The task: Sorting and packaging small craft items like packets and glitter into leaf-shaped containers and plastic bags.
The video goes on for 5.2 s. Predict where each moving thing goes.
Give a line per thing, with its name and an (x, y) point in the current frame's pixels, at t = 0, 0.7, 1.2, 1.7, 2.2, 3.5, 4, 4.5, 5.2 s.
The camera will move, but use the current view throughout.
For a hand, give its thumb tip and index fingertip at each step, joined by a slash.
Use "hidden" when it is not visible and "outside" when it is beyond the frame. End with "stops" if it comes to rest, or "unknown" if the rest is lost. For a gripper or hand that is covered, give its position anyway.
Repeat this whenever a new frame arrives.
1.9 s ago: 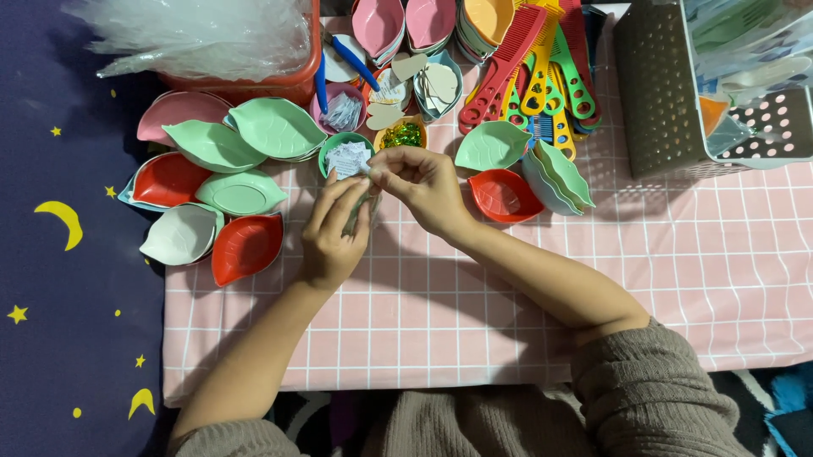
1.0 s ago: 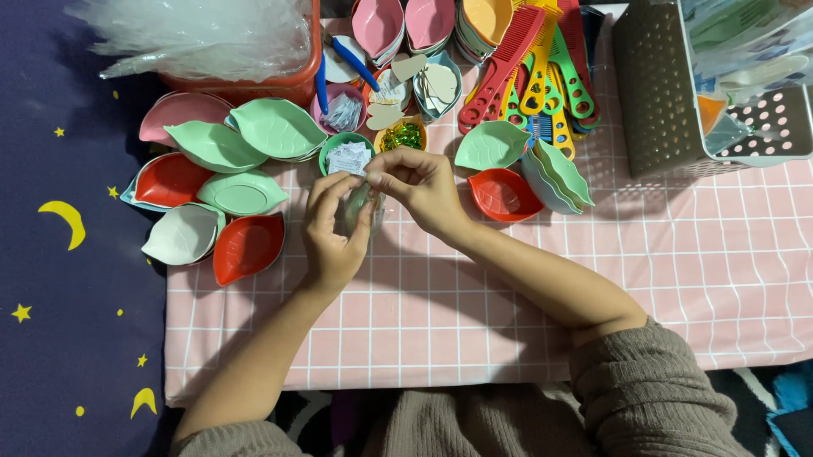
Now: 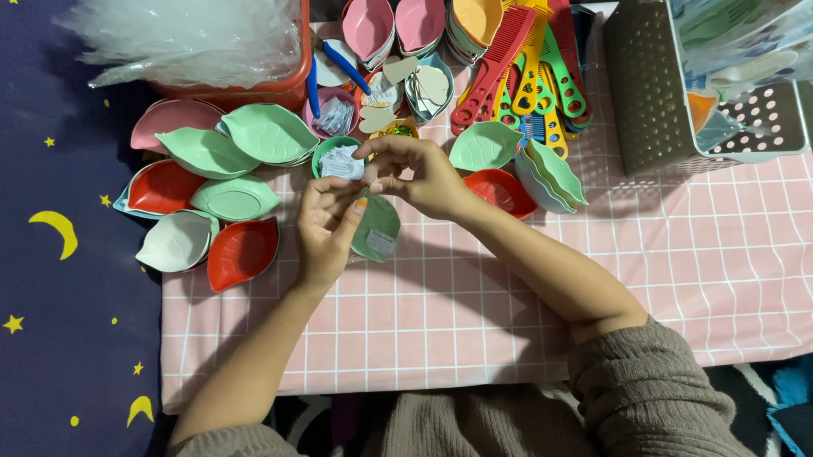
bagged green leaf dish with label: (375, 227) (381, 207) (406, 171) outside (705, 62) hidden hidden hidden hidden
bagged orange leaf dish: (701, 108) (701, 108) (701, 108) (701, 108) (701, 108) (710, 99) (706, 82) (705, 93) (705, 93)
bagged blue leaf dish: (718, 129) (718, 129) (718, 129) (718, 129) (718, 129) (718, 129) (718, 129) (716, 128) (705, 113)
left hand: (363, 201)/(347, 184) (400, 232)/(356, 170) (401, 235)/(383, 185) (392, 228)/(399, 198) (394, 232)/(404, 205) stops
right hand: (364, 192)/(353, 155) (370, 163)/(367, 127) (404, 122)/(409, 61) outside (726, 55)/(761, 39) (688, 118)/(708, 124) (691, 80)/(721, 72) (727, 113)/(750, 110) (717, 95)/(719, 75)

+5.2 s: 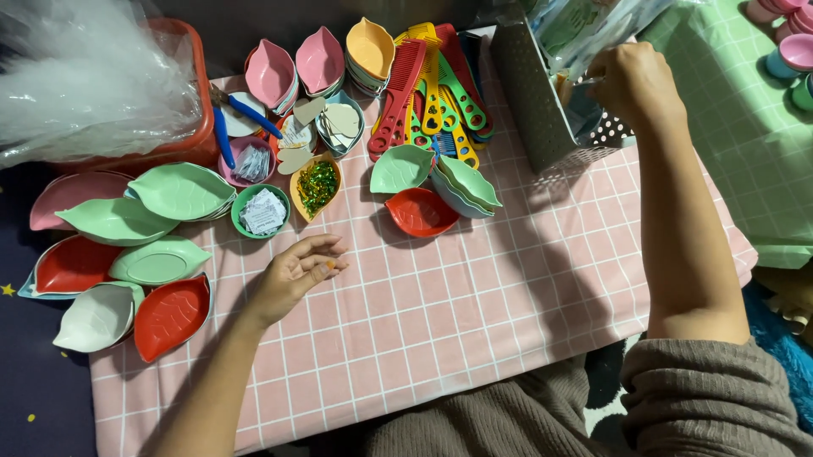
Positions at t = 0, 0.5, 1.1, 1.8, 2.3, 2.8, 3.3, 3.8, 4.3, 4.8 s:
green leaf-shaped dish: (401, 169) (401, 169) (401, 169) (401, 169) (401, 169) (397, 182) (405, 172) (381, 178) (356, 253) (372, 236)
bagged blue leaf dish: (582, 112) (575, 97) (573, 79) hidden hidden hidden hidden hidden hidden hidden
left hand: (331, 267)/(338, 239) (331, 267)/(338, 239) (331, 266)/(339, 238) (327, 259)/(332, 239) (329, 255)/(333, 241) (326, 254)/(331, 241) (326, 255)/(333, 241) (322, 256)/(329, 243) (61, 173)/outside outside
right hand: (594, 93)/(592, 77) (604, 63)/(581, 58) (558, 85)/(575, 47) (577, 81)/(606, 30) (429, 162)/(420, 139) (432, 172)/(401, 168) (426, 155)/(414, 157) (410, 176)/(386, 167) (381, 251)/(370, 242) (392, 233)/(385, 225)

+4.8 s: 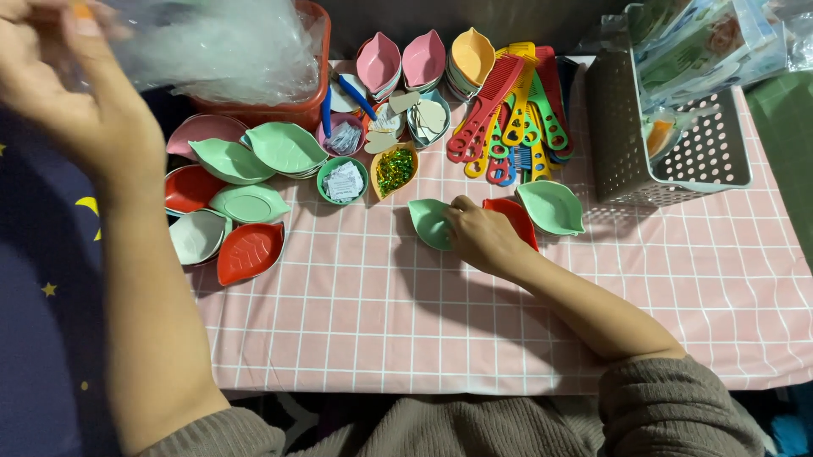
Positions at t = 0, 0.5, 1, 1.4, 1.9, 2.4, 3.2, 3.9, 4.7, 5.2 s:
green leaf-shaped dish: (434, 223) (439, 225) (437, 218) (437, 218) (437, 218) (437, 218) (436, 222) (421, 187) (394, 214) (386, 229)
clear plastic bag: (142, 51) (389, 239) (402, 280) (407, 287) (409, 297) (395, 295) (403, 293) (401, 285) (392, 272) (381, 263)
left hand: (66, 17)/(63, 5) (376, 186)/(377, 182) (394, 233)/(389, 217) (399, 250)/(395, 232) (392, 255)/(393, 240) (398, 252)/(389, 240) (392, 254)/(382, 263) (385, 246)/(381, 256) (383, 240)/(363, 234) (383, 233)/(363, 200)
right hand: (453, 225)/(448, 217) (434, 221)/(428, 211) (419, 231)/(418, 201) (411, 239)/(408, 222) (411, 244)/(414, 238) (411, 257)/(415, 250) (417, 228)/(413, 220) (432, 159)/(423, 151) (407, 190)/(395, 177) (399, 206)/(380, 189)

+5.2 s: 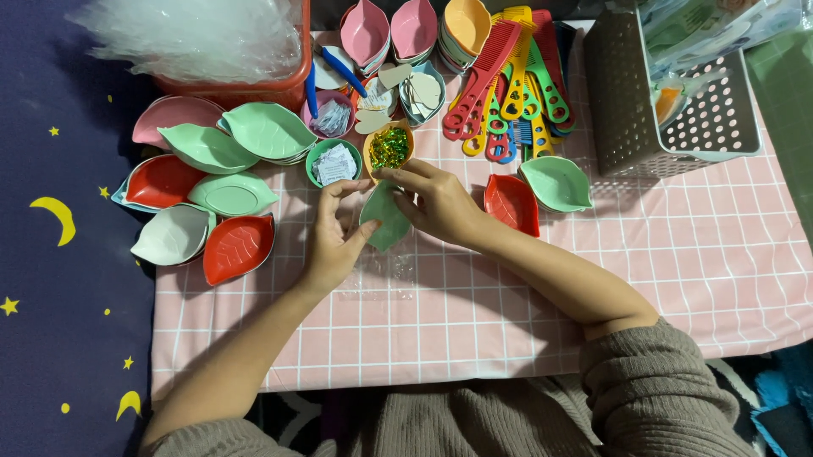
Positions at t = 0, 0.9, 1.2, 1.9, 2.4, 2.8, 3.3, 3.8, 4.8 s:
green leaf-shaped dish: (385, 215) (390, 226) (376, 245) (375, 237) (373, 228) stops
clear plastic bag: (382, 251) (387, 257) (364, 265) (365, 260) (366, 253) stops
small white paper label: hidden hidden hidden hidden (363, 165) (360, 185) (355, 198) (362, 208) (370, 231)
left hand: (382, 219)/(359, 185) (378, 212)/(374, 179) (374, 239)/(373, 219) (366, 229)/(370, 196) (361, 225)/(354, 189) (357, 222)/(343, 202) (359, 224)/(349, 208) (359, 224)/(349, 205) (359, 224)/(345, 197)
right hand: (398, 190)/(377, 173) (394, 206)/(374, 174) (368, 186)/(363, 181) (337, 159)/(334, 149) (369, 169)/(362, 151) (369, 188)/(359, 171) (363, 194)/(364, 189) (367, 199)/(366, 196) (370, 195)/(369, 193)

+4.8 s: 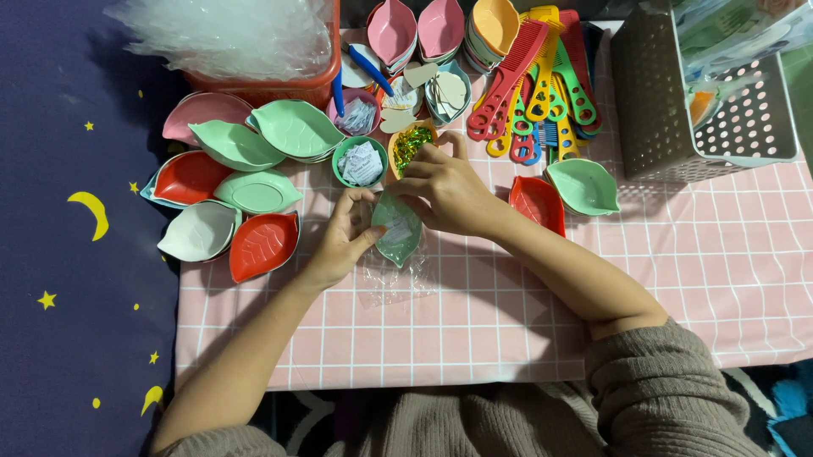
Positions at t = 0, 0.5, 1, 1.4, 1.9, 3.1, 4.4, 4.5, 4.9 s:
clear plastic bag: (396, 253) (398, 250) (392, 238) (393, 236) (389, 228) (392, 243) (388, 244) stops
left hand: (385, 225)/(372, 196) (386, 225)/(368, 178) (368, 207)/(369, 177) (375, 215)/(371, 185) (364, 208)/(360, 189) (381, 221)/(383, 216) (375, 221)/(377, 211) stops
right hand: (398, 196)/(397, 193) (395, 204)/(380, 193) (400, 189)/(393, 182) (397, 197)/(390, 195) (393, 177)/(380, 177) (390, 214)/(389, 215) (389, 221)/(390, 224) stops

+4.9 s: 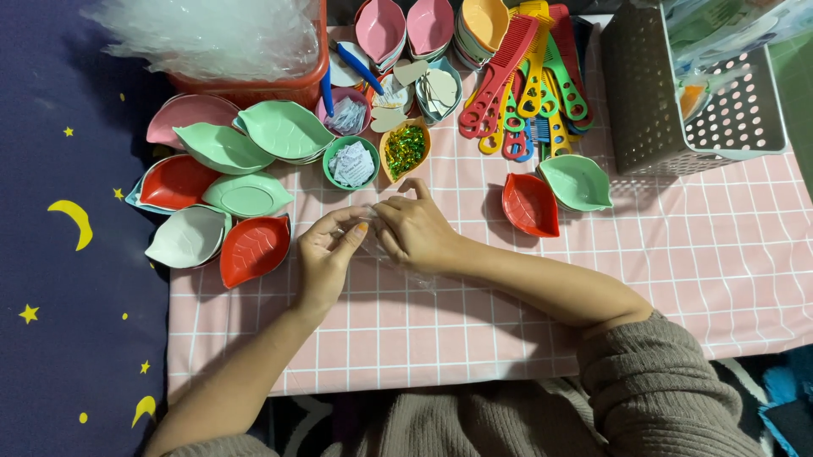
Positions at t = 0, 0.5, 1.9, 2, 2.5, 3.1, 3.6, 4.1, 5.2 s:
green leaf-shaped dish: hidden hidden hidden hidden (402, 282) (392, 289) (391, 284) (389, 278) (372, 236)
clear plastic bag: (377, 244) (374, 241) hidden hidden (402, 286) (390, 293) (388, 287) (388, 281) (369, 240)
small white paper label: hidden hidden hidden hidden (410, 295) (393, 303) (393, 299) (393, 294) (382, 246)
left hand: (366, 223)/(367, 213) (365, 224)/(354, 214) (388, 242)/(391, 231) (391, 241)/(394, 240) (375, 256)/(375, 262) (392, 261)/(390, 256) (384, 240)/(378, 247) (379, 237)/(385, 238) (343, 205)/(357, 211)
right hand: (378, 224)/(383, 228) (369, 231)/(376, 231) (368, 226)/(348, 222) (363, 234)/(346, 228) (374, 240)/(363, 244) (381, 246)/(371, 247) (374, 234)/(371, 238) (369, 222)/(364, 220) (416, 143)/(418, 140)

